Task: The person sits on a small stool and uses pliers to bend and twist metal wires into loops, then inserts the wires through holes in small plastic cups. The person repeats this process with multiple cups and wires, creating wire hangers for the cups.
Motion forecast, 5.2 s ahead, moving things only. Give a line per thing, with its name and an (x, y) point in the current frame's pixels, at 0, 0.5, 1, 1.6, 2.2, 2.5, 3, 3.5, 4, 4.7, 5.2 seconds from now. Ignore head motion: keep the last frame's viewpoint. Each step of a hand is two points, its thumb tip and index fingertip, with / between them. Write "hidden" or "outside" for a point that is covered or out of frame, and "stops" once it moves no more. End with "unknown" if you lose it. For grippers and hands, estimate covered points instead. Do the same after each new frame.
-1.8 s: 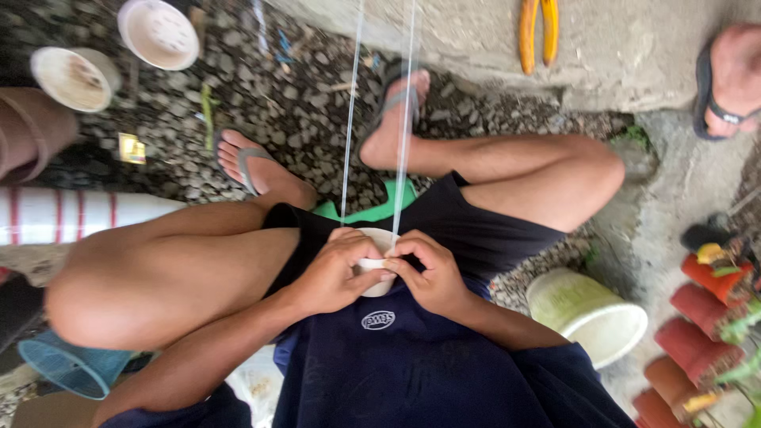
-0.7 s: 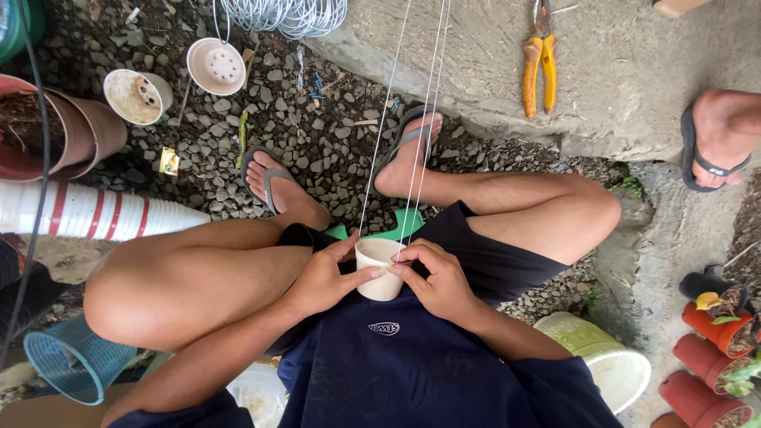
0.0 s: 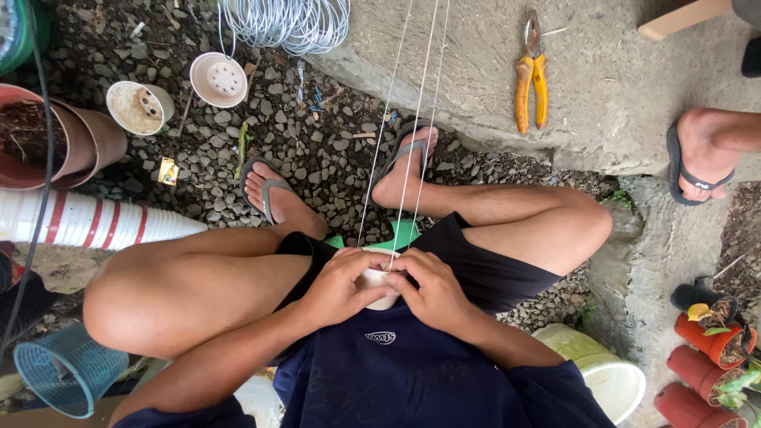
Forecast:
small white plastic pot with hanger wires: (379, 283) (379, 275) (377, 274) (381, 265) (382, 270) (383, 270) (382, 273) stops
yellow-handled pliers: (531, 69) (531, 69) (519, 115) (431, 242) (422, 247) (424, 245) (422, 249) (423, 252) (420, 262) (427, 258) (428, 258)
left hand: (391, 292)/(392, 260) (386, 277)/(383, 271) (376, 281)/(381, 270) (382, 283)/(379, 264) (385, 286)/(382, 268) (384, 283)/(382, 270) (385, 283)/(383, 271) (387, 280)/(382, 273) (385, 278)/(381, 276) (381, 276)/(380, 274) (384, 271)/(384, 265)
right hand: (389, 278)/(392, 268) (509, 95)/(567, 71) (512, 111)/(528, 103) (451, 273)/(450, 267) (445, 273)/(450, 262) (442, 274)/(447, 261) (445, 275)/(447, 267) (438, 277)/(455, 264) (436, 279)/(440, 272) (443, 279)/(437, 269) (450, 282)/(439, 275)

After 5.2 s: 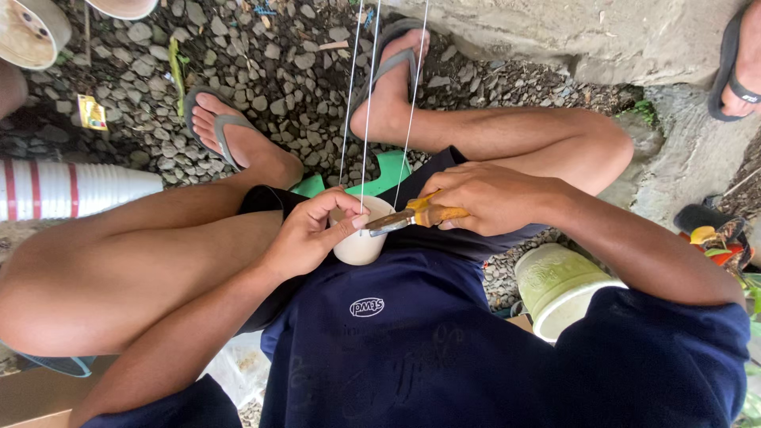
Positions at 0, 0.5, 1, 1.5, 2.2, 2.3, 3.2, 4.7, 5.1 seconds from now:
right hand: (442, 234)/(429, 225) (434, 240)/(420, 231) (433, 241)/(426, 222) (429, 238)/(432, 222) (428, 233)/(427, 221) (430, 232)/(426, 220) (432, 232)/(429, 219) (432, 226)/(446, 213) (431, 233)/(446, 218)

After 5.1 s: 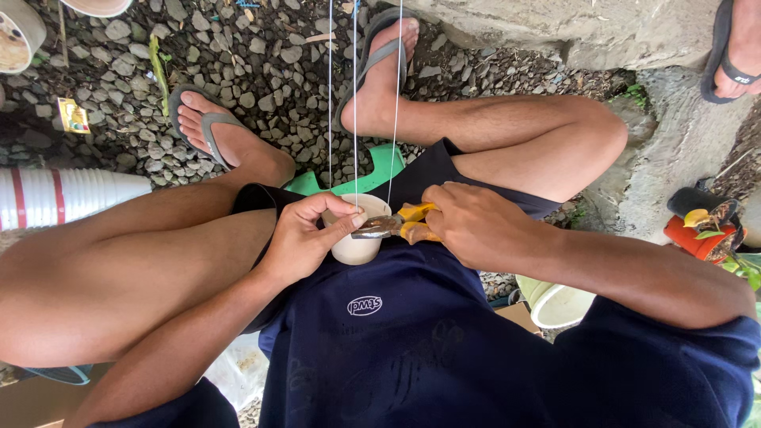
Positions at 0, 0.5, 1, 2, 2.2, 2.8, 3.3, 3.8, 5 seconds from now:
small white plastic pot with hanger wires: (358, 229) (358, 230) (357, 231) (349, 220) (348, 218) (345, 210) (304, 193) (299, 213) (294, 174)
yellow-handled pliers: (405, 224) (406, 223) (405, 222) outside outside outside outside outside outside
left hand: (357, 219)/(357, 216) (358, 219)/(358, 215) (358, 220)/(359, 216) (353, 225)/(320, 157) (354, 230)/(320, 155) (353, 247)/(315, 152) (355, 229)/(199, 170) (349, 278)/(205, 105) (348, 238)/(264, 104)
right hand: (426, 238)/(441, 222) (432, 229)/(444, 219) (434, 226)/(444, 217) outside (461, 32)/(501, 4) (387, 163)/(380, 135) (350, 273)/(349, 114) (365, 274)/(299, 101) (503, 26)/(499, 6)

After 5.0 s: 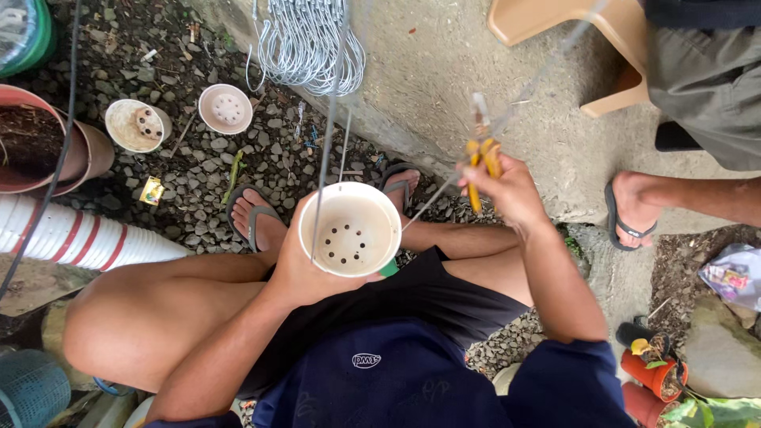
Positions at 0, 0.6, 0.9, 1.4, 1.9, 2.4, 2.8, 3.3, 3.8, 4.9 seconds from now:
small white plastic pot with hanger wires: (350, 231) (358, 236) (357, 236) (357, 236) (360, 235) (360, 234) (364, 234) (365, 234) (363, 235) (338, 181)
yellow-handled pliers: (482, 151) (418, 179) (409, 180) (408, 180) (408, 179) (411, 181) (413, 181) (413, 181) (411, 180) (400, 188)
left hand: (377, 276)/(341, 191) (374, 278)/(350, 193) (377, 278)/(352, 195) (378, 275)/(352, 196) (378, 277)/(354, 197) (378, 276)/(355, 199) (380, 276)/(355, 198) (382, 276)/(354, 197) (381, 275)/(354, 197) (334, 236)/(294, 149)
right hand: (469, 168)/(466, 158) (449, 191)/(446, 174) (437, 187)/(442, 175) (436, 192)/(440, 175) (437, 188)/(443, 173) (427, 184)/(437, 158) (431, 179)/(424, 149) (425, 184)/(425, 153) (429, 186)/(419, 141) (353, 224)/(366, 170)

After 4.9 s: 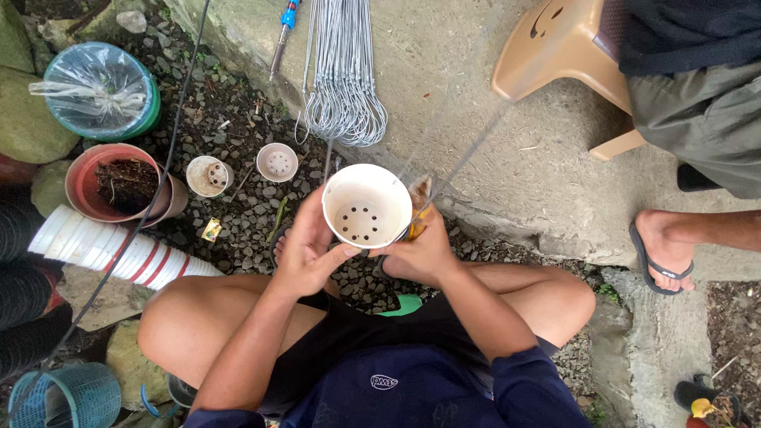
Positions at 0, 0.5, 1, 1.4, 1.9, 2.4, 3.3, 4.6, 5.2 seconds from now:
small white plastic pot with hanger wires: (366, 207) (351, 233) (352, 244) (373, 236) (365, 241) (370, 236) (370, 244) (356, 228) (367, 244)
yellow-handled pliers: (419, 216) (416, 264) (451, 213) (424, 227) (424, 236) (428, 234) (450, 211) (398, 187) (442, 193)
left hand: (360, 249)/(334, 178) (363, 286)/(345, 194) (352, 294)/(355, 214) (372, 289)/(365, 194) (366, 301)/(343, 205) (385, 291)/(367, 203) (382, 292)/(381, 218) (366, 275)/(362, 204) (373, 292)/(376, 216)
right hand: (377, 246)/(390, 202) (384, 280)/(401, 240) (454, 219)/(460, 196) (381, 288)/(399, 206) (379, 292)/(395, 216) (390, 286)/(406, 210) (434, 227)/(434, 222) (415, 202)/(427, 186) (463, 210)/(463, 191)

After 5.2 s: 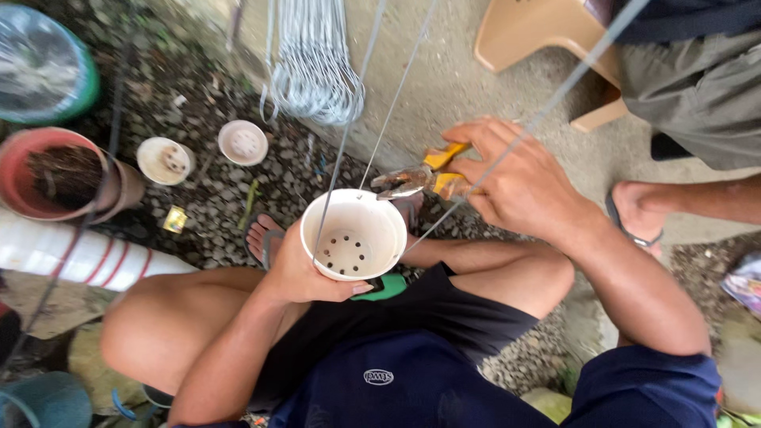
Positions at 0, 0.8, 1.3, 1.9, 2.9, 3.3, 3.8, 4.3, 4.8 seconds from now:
small white plastic pot with hanger wires: (353, 235) (357, 238) (362, 241) (363, 243) (365, 245) (364, 245) (365, 244) (360, 239) (368, 247)
yellow-handled pliers: (433, 174) (429, 181) (425, 180) (425, 184) stops
left hand: (363, 287)/(360, 204) (367, 287)/(370, 205) (368, 291)/(373, 206) (366, 294)/(372, 211) (367, 295)/(374, 215) (368, 296)/(376, 216) (368, 294)/(377, 215) (371, 290)/(373, 207) (375, 293)/(379, 214)
right hand: (456, 191)/(455, 171) (446, 202)/(460, 171) (461, 194)/(455, 168) (464, 193)/(458, 174) (455, 203)/(464, 184) (461, 204)/(466, 187) (460, 205)/(466, 189) (451, 200)/(455, 184) (460, 193)/(469, 173)

